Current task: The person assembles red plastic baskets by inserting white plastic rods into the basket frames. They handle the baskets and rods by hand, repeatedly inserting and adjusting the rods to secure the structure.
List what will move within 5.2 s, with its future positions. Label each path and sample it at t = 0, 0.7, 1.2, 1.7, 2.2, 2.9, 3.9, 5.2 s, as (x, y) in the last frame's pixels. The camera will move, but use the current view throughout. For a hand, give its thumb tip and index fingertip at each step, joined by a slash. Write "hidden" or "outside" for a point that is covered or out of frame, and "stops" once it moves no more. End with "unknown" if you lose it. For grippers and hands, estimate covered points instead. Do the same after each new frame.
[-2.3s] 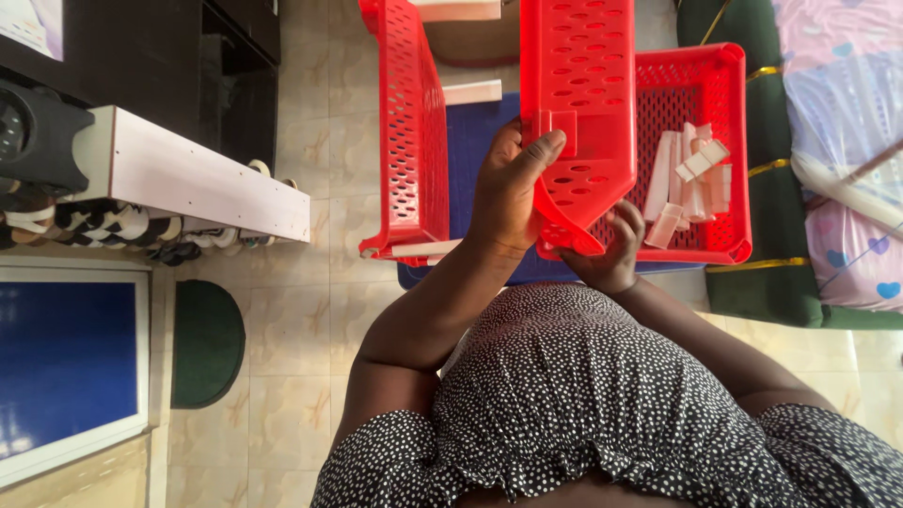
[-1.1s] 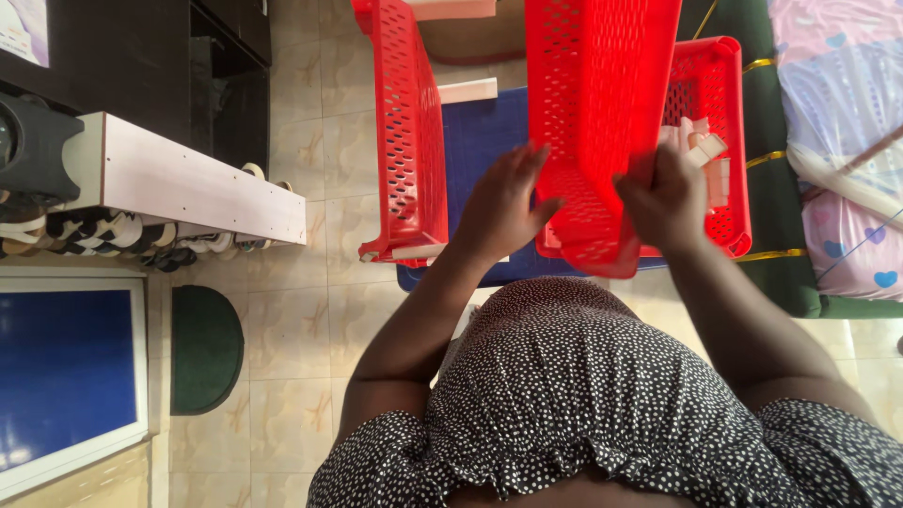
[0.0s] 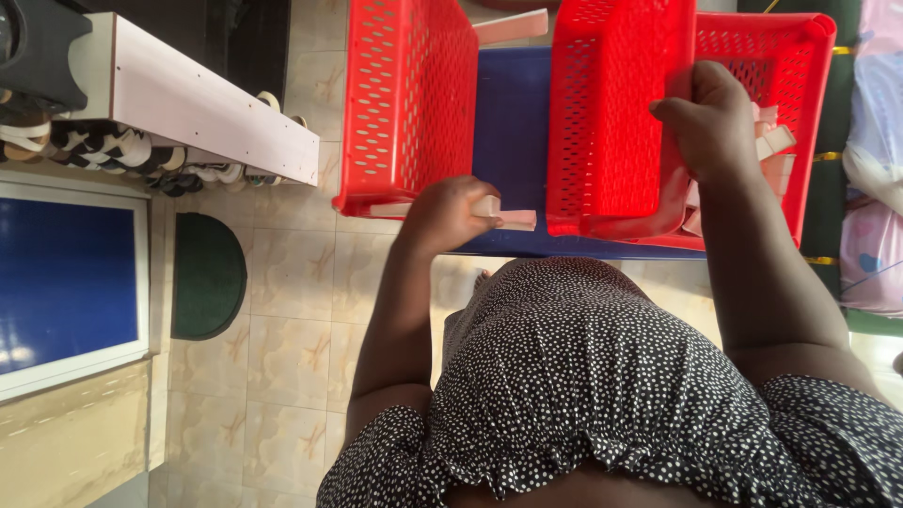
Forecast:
red perforated plastic basket: (621, 116) (565, 133) (542, 150) (529, 156) (539, 152) (536, 142) (532, 129) (533, 108)
red plastic basket with white rods attached: (409, 102) (370, 120) (371, 131) (385, 127) (393, 133) (396, 137) (391, 123) (400, 115)
left hand: (497, 222)/(494, 197) (464, 230)/(457, 202) (487, 228)/(479, 203) (504, 224)/(508, 196) (513, 229)/(509, 199) (520, 238)/(511, 189) (493, 231)/(486, 215) (469, 221)/(485, 213)
right hand: (658, 105)/(670, 97) (580, 90)/(591, 85) (563, 119)/(563, 91) (547, 162)/(562, 131) (535, 225)/(530, 197) (519, 228)/(517, 204) (512, 217)/(532, 203) (537, 190)/(535, 153)

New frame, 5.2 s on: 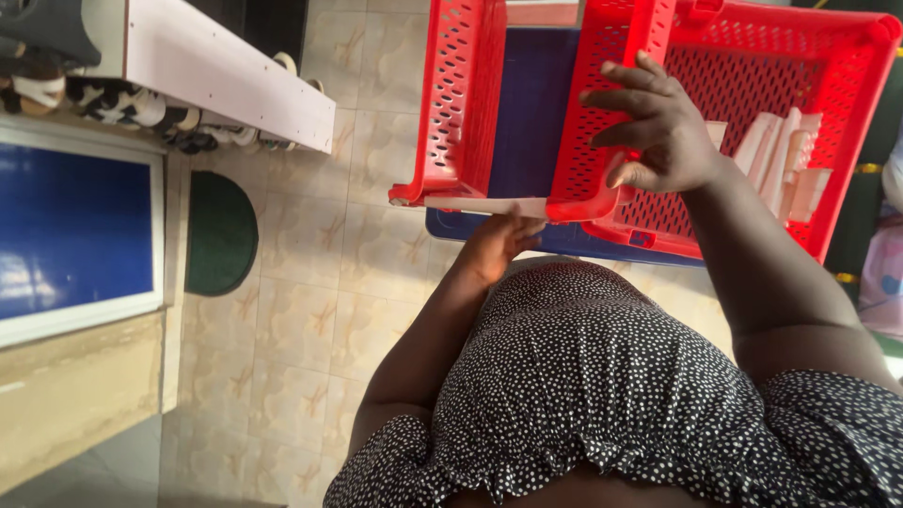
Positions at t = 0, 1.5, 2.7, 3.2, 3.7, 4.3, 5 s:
red perforated plastic basket: (610, 99) (479, 178) (434, 185) (378, 178) (355, 173) (352, 167) (368, 172)
red plastic basket with white rods attached: (460, 96) (411, 35) (434, 35) (449, 68) (475, 93) (479, 96) (493, 94)
left hand: (516, 209)/(530, 202) (323, 151)/(324, 118) (248, 167)/(284, 149) (484, 226)/(450, 175) (463, 221)/(457, 228) (457, 215)/(454, 222) (482, 215)/(478, 220)
right hand: (605, 184)/(603, 146) (647, 41)/(631, 29) (595, 118)/(577, 126) (564, 160)/(534, 154) (534, 183)/(511, 186) (522, 191)/(501, 189) (542, 143)/(550, 139)

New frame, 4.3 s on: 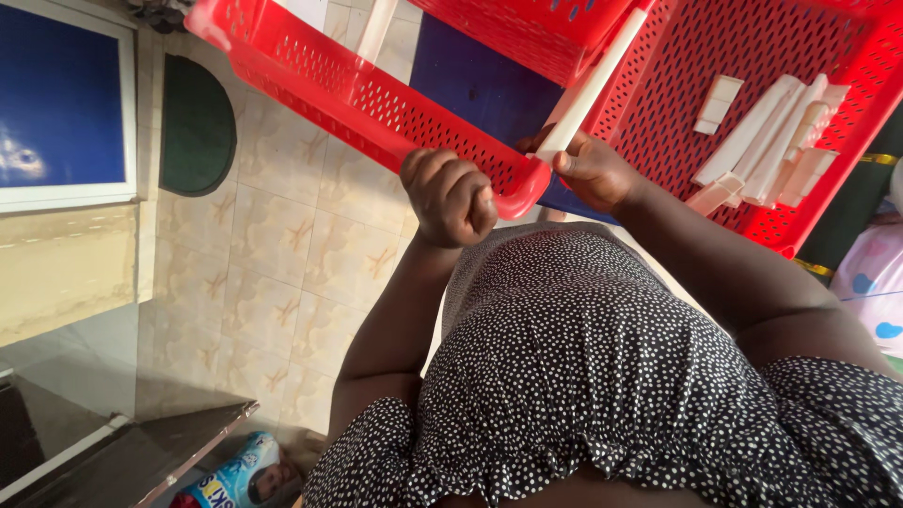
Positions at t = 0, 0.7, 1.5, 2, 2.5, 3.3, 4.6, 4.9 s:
red perforated plastic basket: (367, 102) (384, 109) (391, 105) (400, 112) (411, 88) (384, 65) (388, 61) (387, 49)
red plastic basket with white rods attached: (529, 28) (541, 26) (543, 10) (539, 6) outside (557, 11) (541, 8) outside
left hand: (490, 179)/(482, 184) (519, 183)/(510, 186) (532, 177)/(521, 176) (589, 199)/(571, 188) (586, 190)/(569, 187) (469, 172)/(462, 178) (315, 159)/(317, 108) (286, 177)/(284, 127)
right hand: (562, 155)/(533, 147) (588, 97)/(598, 93) (592, 93)/(596, 93) (637, 43)/(628, 52) (635, 72)/(637, 78) (700, 24)/(670, 42) (659, 58)/(636, 63) (661, 53)/(640, 55)

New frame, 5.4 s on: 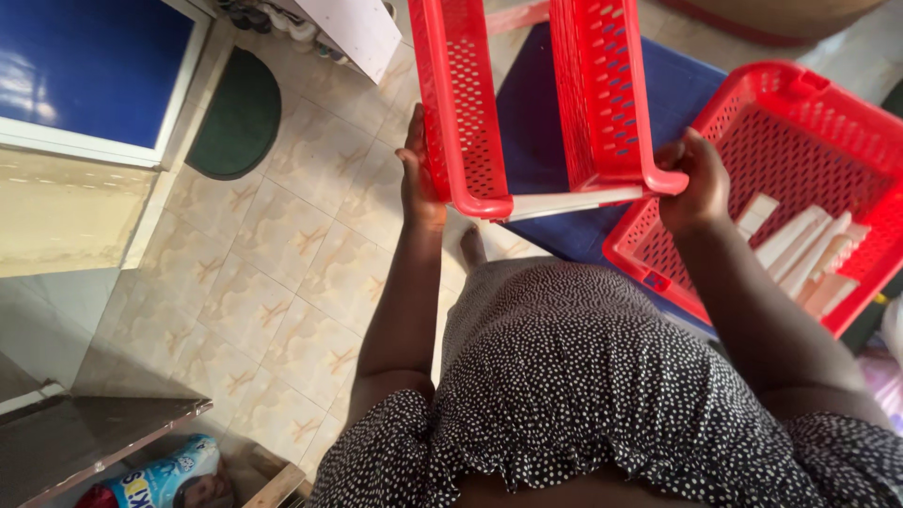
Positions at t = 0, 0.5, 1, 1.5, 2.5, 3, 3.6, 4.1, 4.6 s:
red perforated plastic basket: (460, 102) (459, 103) (453, 97) (455, 89) (485, 90) (493, 87) (502, 91) (495, 85) (505, 86)
red plastic basket with white rods attached: (602, 92) (599, 96) (595, 91) (661, 103) (684, 109) (683, 118) (694, 119) stops
left hand: (398, 156)/(421, 108) (392, 171)/(415, 123) (431, 193)/(448, 175) (398, 188)/(400, 133) (401, 173)/(471, 134) (406, 199)/(522, 178) (451, 222)/(544, 215) (379, 206)/(481, 140) (421, 257)/(473, 127)
right hand: (685, 138)/(675, 151) (707, 170)/(662, 162) (610, 189)/(609, 180) (681, 121)/(694, 69) (838, 142)/(759, 77) (806, 146)/(750, 75) (780, 159)/(765, 93) (746, 167)/(774, 80) (746, 173)/(766, 84)

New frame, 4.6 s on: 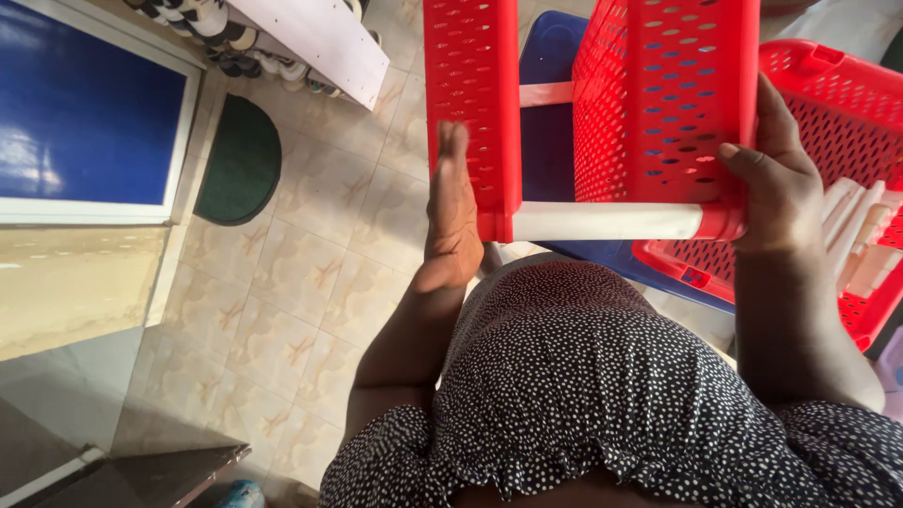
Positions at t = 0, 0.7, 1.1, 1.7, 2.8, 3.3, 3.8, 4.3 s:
red perforated plastic basket: (474, 102) (469, 96) (463, 102) (461, 99) (467, 99) (474, 116) (475, 124) (479, 117)
red plastic basket with white rods attached: (669, 102) (666, 100) (660, 105) (657, 102) (656, 106) (653, 123) (655, 134) (658, 135)
left hand: (412, 278)/(445, 147) (394, 280)/(448, 155) (455, 273)/(433, 199) (495, 226)/(465, 192) (452, 180)/(408, 134) (439, 164)/(433, 141) (402, 232)/(494, 183) (427, 232)/(513, 204)
right hand: (727, 157)/(737, 66) (722, 160)/(738, 73) (742, 159)/(724, 112) (613, 227)/(612, 210) (692, 107)/(674, 84) (724, 110)/(702, 79) (718, 169)/(695, 145) (716, 177)/(694, 156)

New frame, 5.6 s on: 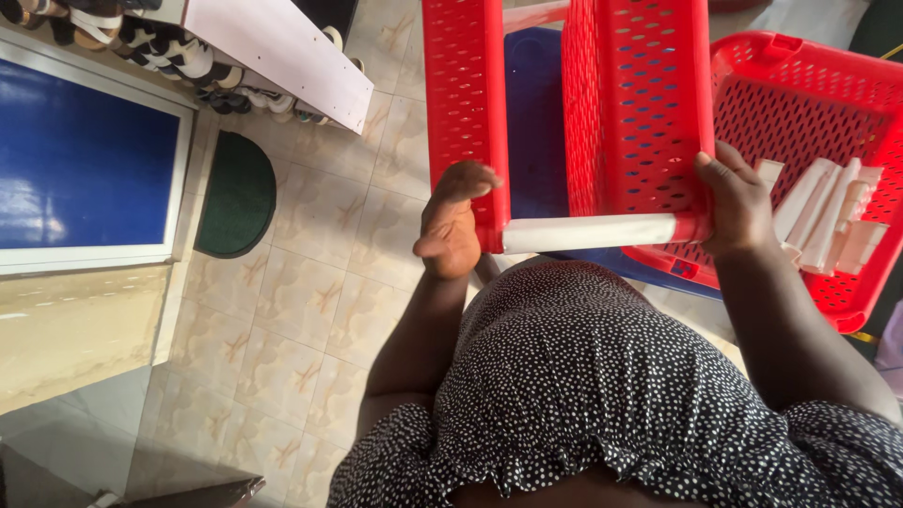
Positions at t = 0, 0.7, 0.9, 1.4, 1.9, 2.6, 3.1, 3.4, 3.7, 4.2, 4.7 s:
red perforated plastic basket: (466, 106) (461, 106) (464, 105) (467, 108) (462, 111) (452, 115) (457, 99) (457, 76) (457, 68) (452, 70) (453, 85)
red plastic basket with white rods attached: (638, 110) (639, 112) (639, 113) (644, 114) (639, 108) (662, 107) (651, 88) (651, 61) (646, 58) (641, 63) (647, 75)
left hand: (412, 251)/(488, 192) (372, 253)/(440, 201) (404, 224)/(472, 193) (436, 249)/(416, 197) (512, 234)/(453, 202) (451, 145)/(384, 69) (471, 147)/(465, 138) (473, 138)/(458, 121) (467, 132)/(458, 121) (470, 132)/(464, 138) (370, 152)/(430, 94)
right hand: (706, 159)/(685, 143) (698, 169)/(679, 152) (699, 169)/(684, 152) (660, 269)/(643, 208) (627, 238)/(621, 218) (735, 88)/(715, 51) (736, 29)/(710, 7) (713, 61)/outside (706, 61)/outside (695, 71)/outside (697, 101)/(724, 14)

